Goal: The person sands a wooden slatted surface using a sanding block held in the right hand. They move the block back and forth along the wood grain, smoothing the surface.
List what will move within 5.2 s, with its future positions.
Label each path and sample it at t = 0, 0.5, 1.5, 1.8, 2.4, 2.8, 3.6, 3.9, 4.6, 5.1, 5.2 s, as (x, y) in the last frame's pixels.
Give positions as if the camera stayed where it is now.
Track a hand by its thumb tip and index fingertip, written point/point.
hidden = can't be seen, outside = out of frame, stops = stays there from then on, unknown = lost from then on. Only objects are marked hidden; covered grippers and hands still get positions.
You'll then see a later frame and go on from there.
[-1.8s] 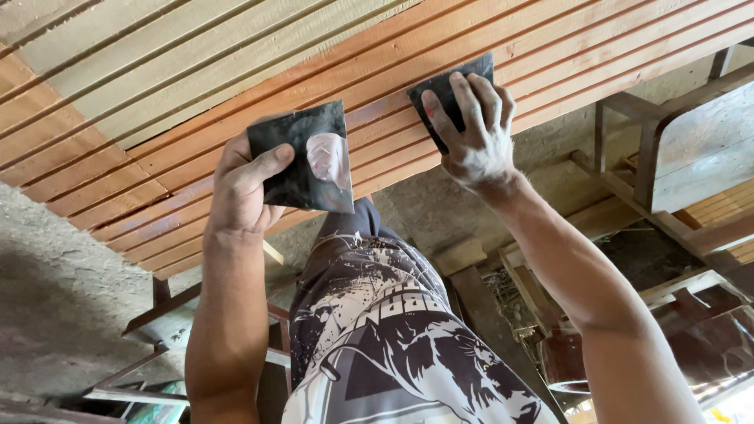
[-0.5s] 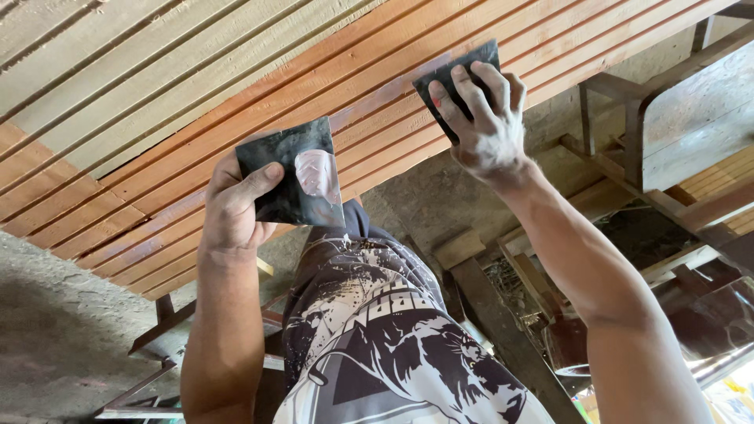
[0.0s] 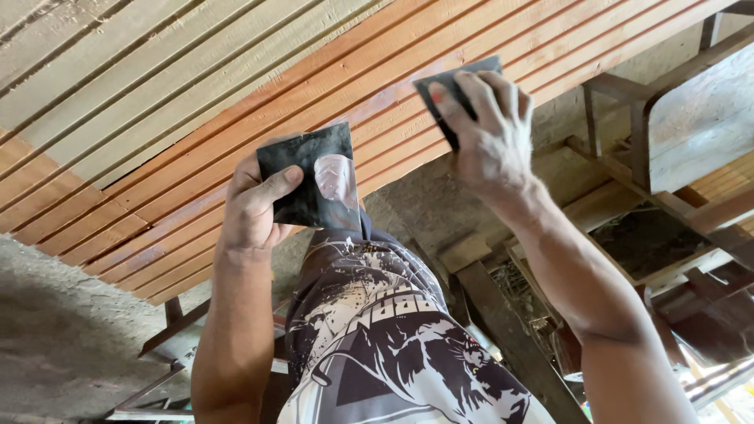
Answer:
black square scraper with pink putty blob: (310, 177) (312, 171) (335, 165) (338, 163) (336, 160) (330, 153) (376, 150) (431, 137) (438, 164) (509, 130) (549, 108)
plain black square scraper: (461, 100) (474, 74) (490, 70) (483, 81) (508, 59) (526, 47) (539, 54) (602, 56) (482, 69) (696, 90) (722, 86)
left hand: (293, 171)/(305, 153) (297, 165)/(308, 149) (313, 145)/(330, 135) (320, 143)/(338, 133) (319, 142)/(334, 130) (316, 138)/(331, 122) (363, 129)/(373, 114) (415, 123)/(423, 107) (417, 163)/(419, 141) (496, 123)/(500, 101) (538, 101)/(542, 79)
right hand: (452, 119)/(435, 89) (462, 94)/(448, 72) (478, 94)/(467, 70) (470, 98)/(462, 76) (497, 84)/(487, 61) (510, 81)/(502, 55) (521, 81)/(516, 61) (587, 76)/(594, 39) (480, 99)/(480, 77) (684, 103)/(679, 46) (738, 105)/(737, 36)

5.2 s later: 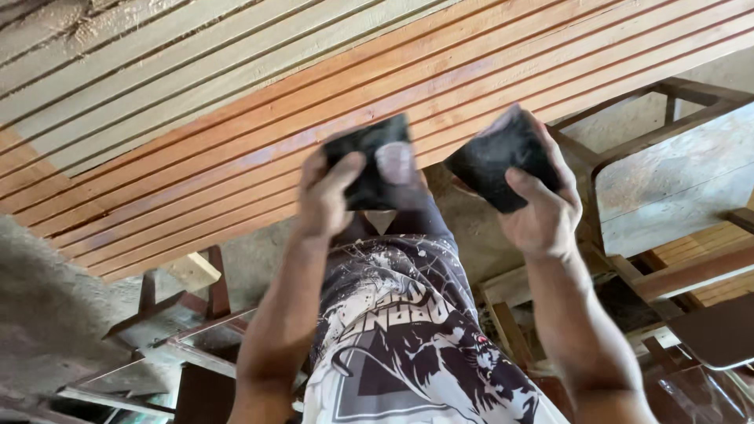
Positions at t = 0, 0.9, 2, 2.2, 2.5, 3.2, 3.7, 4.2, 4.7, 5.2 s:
black square scraper with pink putty blob: (373, 165) (455, 155) (302, 171) (294, 170) (285, 169) (278, 169) (279, 164) (282, 156) (288, 159) (307, 155)
plain black square scraper: (504, 160) (535, 172) (477, 85) (477, 86) (479, 77) (489, 76) (503, 77) (492, 79) (512, 77) (559, 50)
left hand: (356, 159)/(369, 137) (460, 135)/(467, 135) (281, 155)/(291, 140) (273, 155)/(283, 143) (265, 156)/(275, 143) (258, 154)/(270, 138) (260, 150)/(275, 133) (265, 141)/(281, 126) (271, 140)/(288, 125) (296, 143)/(311, 130)
right hand: (515, 179)/(513, 117) (502, 254)/(494, 196) (466, 107)/(448, 78) (467, 106)/(444, 81) (465, 100)/(446, 78) (485, 101)/(463, 74) (482, 107)/(471, 83) (477, 98)/(459, 83) (499, 98)/(480, 80) (542, 76)/(529, 54)

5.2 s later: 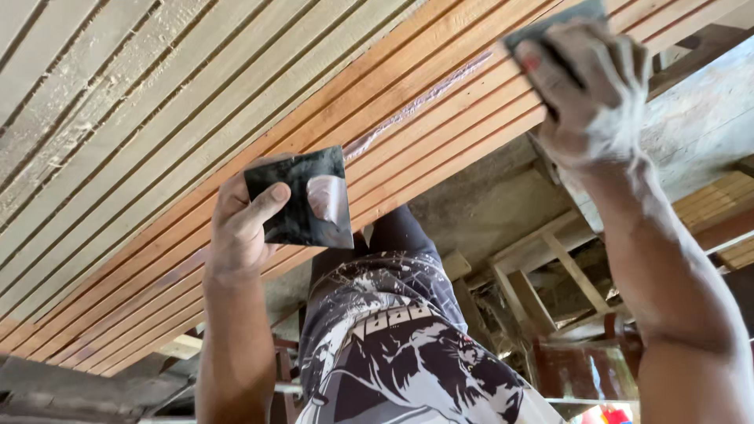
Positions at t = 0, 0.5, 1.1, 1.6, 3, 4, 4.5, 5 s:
black square scraper with pink putty blob: (299, 198) (330, 203) (340, 199) (364, 194) (344, 182) (498, 174) (498, 186) (402, 196)
plain black square scraper: (556, 51) (468, 92) (481, 104) outside outside (556, 220) (588, 201) (584, 20)
left hand: (286, 190)/(301, 170) (313, 192)/(327, 170) (323, 191)/(333, 165) (345, 189)/(357, 163) (321, 177)/(331, 151) (470, 160)/(497, 128) (494, 168)/(514, 145) (380, 179)/(396, 163)
right hand: (540, 79)/(523, 59) (489, 96)/(465, 73) (511, 104)/(465, 84) outside outside (530, 230)/(539, 234) (610, 247)/(561, 243) (580, 62)/(533, 34)

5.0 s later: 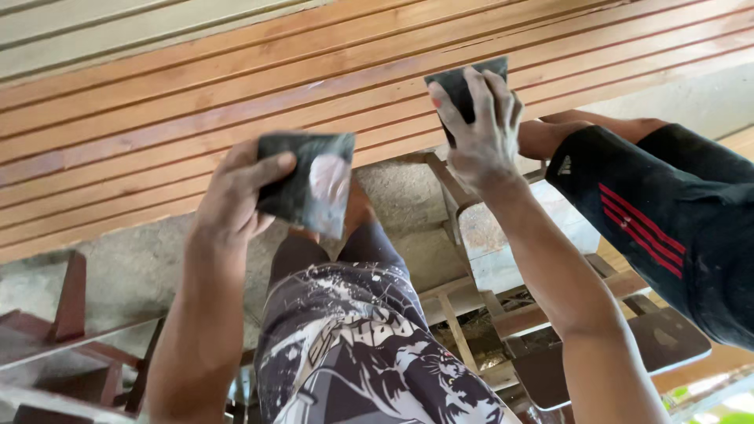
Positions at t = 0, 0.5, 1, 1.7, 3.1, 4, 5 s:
black square scraper with pink putty blob: (304, 180) (275, 194) (271, 196) (286, 190) (321, 166) (318, 159) (378, 172)
plain black square scraper: (468, 97) (467, 88) (484, 75) (505, 74) (531, 55) (506, 73) (551, 96)
left hand: (288, 153)/(307, 149) (255, 176)/(274, 161) (251, 177)/(270, 162) (269, 171)/(288, 157) (307, 146)/(322, 136) (305, 140)/(320, 129) (367, 155)/(377, 145)
right hand: (462, 130)/(435, 90) (461, 117)/(438, 78) (477, 108)/(456, 67) (493, 109)/(470, 69) (575, 60)/(520, 54) (541, 61)/(495, 66) (535, 121)/(527, 88)

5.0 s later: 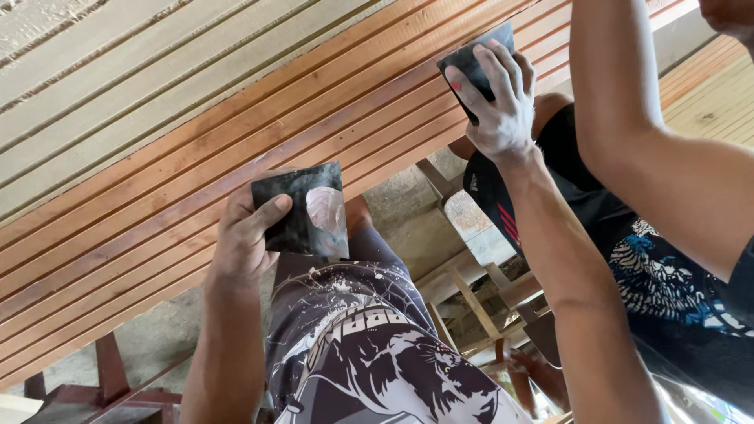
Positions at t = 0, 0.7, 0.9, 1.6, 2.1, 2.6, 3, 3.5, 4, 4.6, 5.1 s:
black square scraper with pink putty blob: (302, 210) (302, 211) (295, 210) (312, 215) (197, 293) (134, 350) outside outside outside outside outside
plain black square scraper: (478, 71) (449, 96) (476, 81) (392, 208) (316, 245) (146, 375) (138, 323) (44, 242) (12, 243) (12, 238) (46, 226)
left hand: (283, 198)/(294, 181) (287, 200)/(298, 180) (277, 202)/(290, 184) (292, 212)/(296, 185) (154, 293)/(172, 252) (103, 348)/(132, 315) outside outside outside outside outside
right hand: (470, 98)/(447, 71) (474, 100)/(448, 70) (490, 90)/(465, 61) (401, 224)/(388, 167) (331, 273)/(306, 239) (200, 383)/(120, 410) (147, 327)/(111, 330) (64, 260)/outside (39, 266)/outside (27, 259)/outside (60, 239)/outside

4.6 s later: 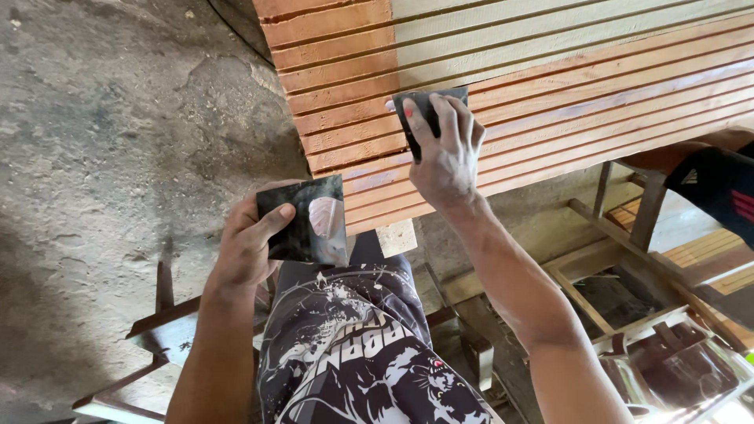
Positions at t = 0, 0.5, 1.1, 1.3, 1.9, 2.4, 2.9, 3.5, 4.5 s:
black square scraper with pink putty blob: (303, 220) (302, 212) (315, 217) (314, 218) (324, 219) (287, 213) (305, 221) (314, 216) (307, 220)
plain black square scraper: (431, 119) (452, 115) (454, 119) (467, 118) (490, 109) (364, 132) (486, 91) (484, 95) (374, 119)
left hand: (289, 208)/(302, 190) (289, 201)/(303, 184) (301, 205)/(313, 189) (302, 207)/(311, 189) (312, 204)/(321, 189) (272, 206)/(279, 186) (288, 212)/(301, 195) (299, 206)/(308, 194) (290, 208)/(298, 187)
right hand: (421, 144)/(406, 108) (439, 134)/(427, 105) (449, 137)/(438, 109) (457, 134)/(450, 111) (481, 123)/(476, 94) (369, 154)/(353, 125) (472, 114)/(463, 87) (478, 115)/(466, 90) (393, 142)/(384, 106)

